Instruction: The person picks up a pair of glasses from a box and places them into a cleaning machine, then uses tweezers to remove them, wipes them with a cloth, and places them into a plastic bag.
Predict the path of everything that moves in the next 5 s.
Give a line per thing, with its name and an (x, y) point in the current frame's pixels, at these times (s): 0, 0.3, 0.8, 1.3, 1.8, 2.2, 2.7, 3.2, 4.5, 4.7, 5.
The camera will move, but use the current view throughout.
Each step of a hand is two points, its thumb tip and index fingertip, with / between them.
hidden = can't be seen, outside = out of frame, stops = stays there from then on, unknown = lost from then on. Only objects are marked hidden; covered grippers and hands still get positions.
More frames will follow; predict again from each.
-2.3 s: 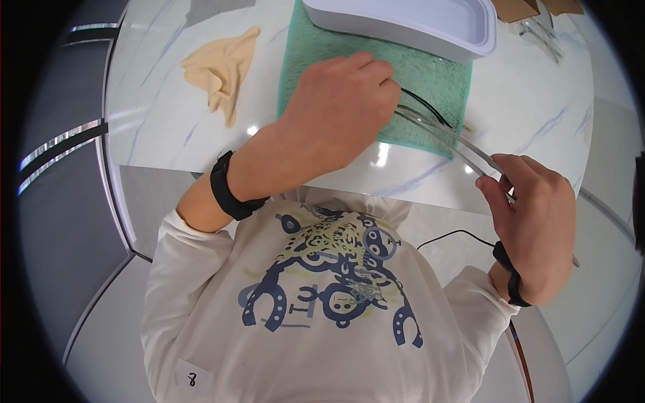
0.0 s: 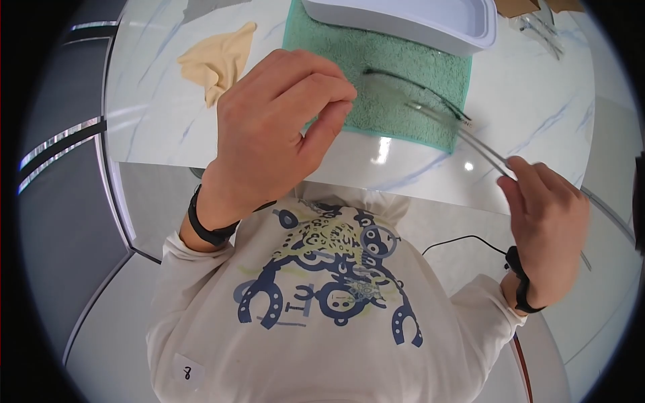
black-armed glasses: (416, 97) (415, 99) (413, 109) (403, 121) (429, 103) (439, 104) (437, 102) (428, 105) (424, 86) (436, 82) (439, 76)
long metal tweezers: (494, 160) (493, 160) (492, 162) (491, 176) (518, 170) (528, 178) (516, 177) (502, 182) (509, 140) (519, 140) (537, 143)
right hand: (507, 186)/(519, 171) (503, 184)/(515, 169) (510, 190)/(522, 171) (500, 198)/(510, 180) (521, 192)/(530, 176) (529, 202)/(540, 185) (529, 199)/(540, 185) (514, 203)/(523, 188) (519, 164)/(526, 148) (527, 162)/(535, 145) (540, 167)/(549, 147)

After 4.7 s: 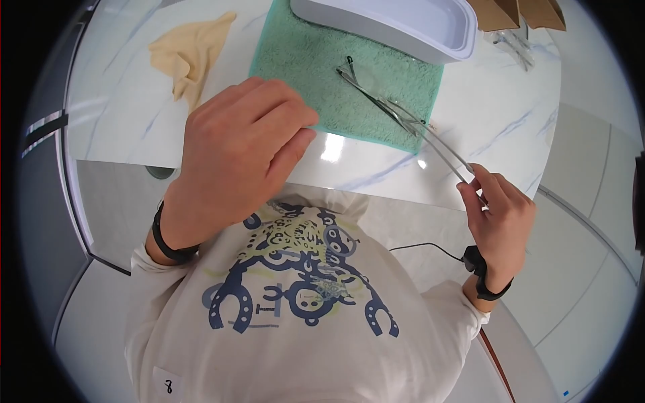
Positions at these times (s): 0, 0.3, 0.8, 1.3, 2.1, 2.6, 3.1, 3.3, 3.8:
black-armed glasses: (379, 98) (382, 92) (382, 92) (382, 92) (382, 92) (382, 92) (381, 87) (379, 84) (352, 55)
long metal tweezers: (457, 164) (476, 167) (507, 169) (504, 143) (481, 101) (483, 89) stops
left hand: (299, 130)/(306, 119) (321, 119)/(330, 104) (301, 122)/(309, 102) unknown
right hand: (464, 184)/(474, 168) (479, 188)/(491, 170) (505, 201)/(519, 185) (500, 162)/(506, 159) (477, 96)/(488, 108) (431, 113)/(441, 110) (406, 125)/(415, 125) (403, 123)/(414, 121) (399, 98)/(411, 96)

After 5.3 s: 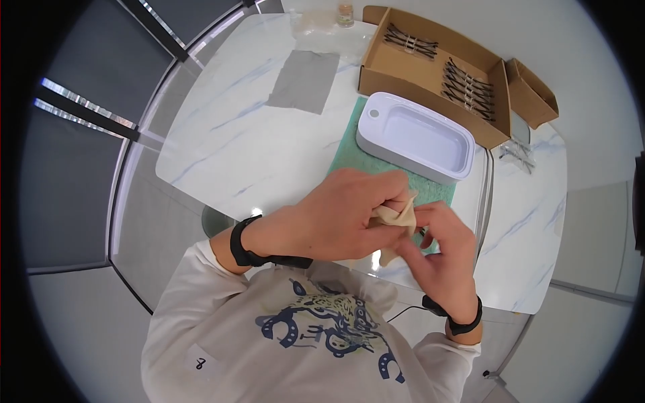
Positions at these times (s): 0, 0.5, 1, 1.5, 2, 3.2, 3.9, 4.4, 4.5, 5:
black-armed glasses: (393, 186) (393, 186) (393, 186) (393, 186) (424, 202) (423, 211) (429, 234) (425, 241) (422, 240) (417, 240)
beige cleaning cloth: (397, 214) (402, 223) (370, 193) (313, 171) (327, 177) (363, 209) (391, 204) (404, 212) (406, 212) (400, 213)
left hand: (394, 231)/(382, 210) (402, 234)/(399, 220) (346, 208)/(349, 194) (318, 156)/(327, 147) (337, 169)/(342, 162) (371, 197)/(379, 194) (397, 204)/(408, 186) (411, 217)/(416, 196) (409, 214)/(415, 197) (407, 222)/(407, 189)
right hand: (387, 248)/(403, 225) (410, 234)/(422, 209) (413, 205)/(422, 196) (432, 223)/(438, 225) (427, 222)/(435, 222) (423, 232)/(427, 228) (426, 238)/(424, 238) (420, 242)/(415, 249) (416, 242)/(410, 250) (411, 245)/(408, 251)

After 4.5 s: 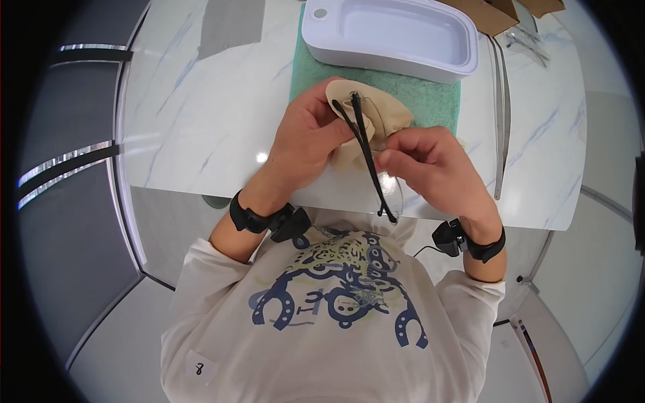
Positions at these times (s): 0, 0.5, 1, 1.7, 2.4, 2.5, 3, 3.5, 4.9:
black-armed glasses: (375, 156) (359, 159) (326, 122) (337, 124) (363, 115) (364, 113) (367, 117) (362, 106) (434, 79)
beige cleaning cloth: (367, 119) (354, 122) (319, 95) (320, 104) (343, 98) (330, 90) (345, 102) (344, 94) (318, 112)
left hand: (360, 122)/(363, 96) (356, 133)/(343, 89) (319, 83)/(293, 69) (296, 68)/(290, 79) (343, 89)/(315, 62) (335, 83)/(302, 58) (343, 92)/(324, 65) (342, 79)/(330, 57) (262, 81)/(291, 47)
right hand: (379, 157)/(376, 169) (373, 163)/(373, 170) (358, 188)/(373, 171) (413, 158)/(416, 155) (419, 159)/(424, 155) (417, 164)/(422, 161) (423, 169)/(429, 168) (429, 170)/(433, 166) (455, 162)/(466, 155)

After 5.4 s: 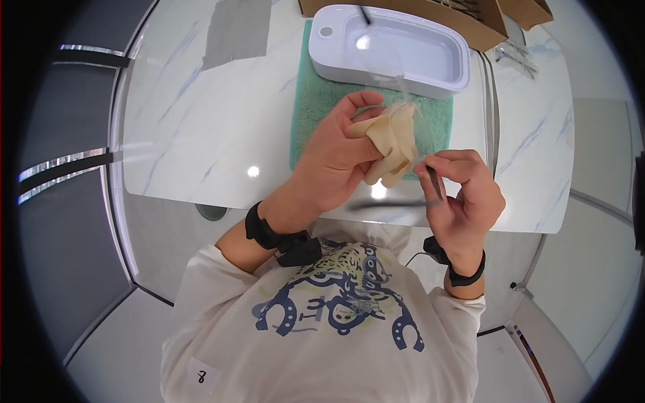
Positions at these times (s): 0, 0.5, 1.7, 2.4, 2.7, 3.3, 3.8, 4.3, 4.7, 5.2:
black-armed glasses: (401, 89) (409, 87) (373, 95) (381, 96) (408, 101) (389, 108) (402, 115) (396, 113) (409, 117) (406, 111)
beige cleaning cloth: (389, 141) (392, 138) (396, 136) (404, 141) (415, 143) (400, 147) (412, 158) (403, 147) (419, 153) (414, 148)
left hand: (382, 137)/(381, 99) (386, 133)/(375, 97) (393, 114)/(369, 83) (402, 121)/(382, 78) (427, 151)/(408, 99) (417, 147)/(408, 109) (425, 172)/(423, 112) (404, 148)/(399, 102) (420, 173)/(424, 107) (417, 159)/(409, 103)
right hand: (421, 168)/(426, 162) (422, 168)/(420, 156) (414, 177)/(413, 158) (422, 186)/(421, 167) (432, 184)/(434, 165) (423, 196)/(421, 173) (437, 195)/(441, 173) (434, 193)/(440, 173) (435, 194)/(442, 174) (437, 200)/(438, 175)

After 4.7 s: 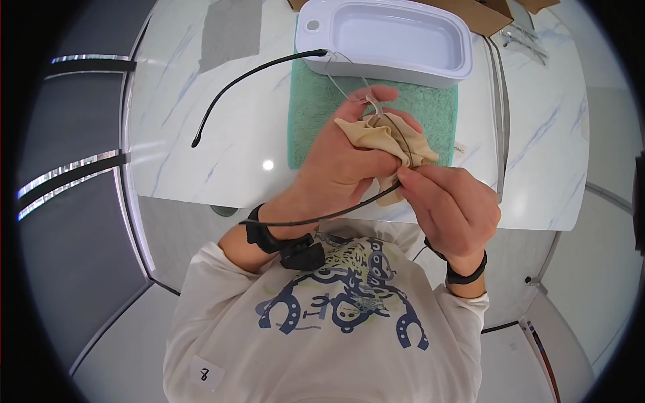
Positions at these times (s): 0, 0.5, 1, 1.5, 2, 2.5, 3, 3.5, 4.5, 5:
black-armed glasses: (373, 107) (371, 101) (370, 115) (372, 118) (368, 114) (375, 112) (377, 108) (381, 113) (401, 116) (396, 107)
beige cleaning cloth: (389, 145) (385, 140) (393, 151) (390, 154) (385, 151) (392, 149) (390, 146) (388, 152) (406, 157) (395, 145)
left hand: (389, 167)/(395, 94) (385, 152)/(380, 92) (391, 167)/(387, 98) (389, 178)/(391, 95) (388, 170)/(391, 101) (392, 168)/(396, 100) (390, 166)/(398, 100) (387, 161)/(403, 118) (418, 159)/(427, 129) (405, 147)/(402, 111)
right hand: (408, 189)/(409, 167) (412, 196)/(406, 168) (411, 192)/(408, 172) (404, 200)/(404, 182) (403, 188)/(401, 172) (406, 181)/(407, 170) (411, 176)/(411, 164) (414, 168)/(419, 156) (434, 156)/(439, 141) (443, 152)/(447, 141)

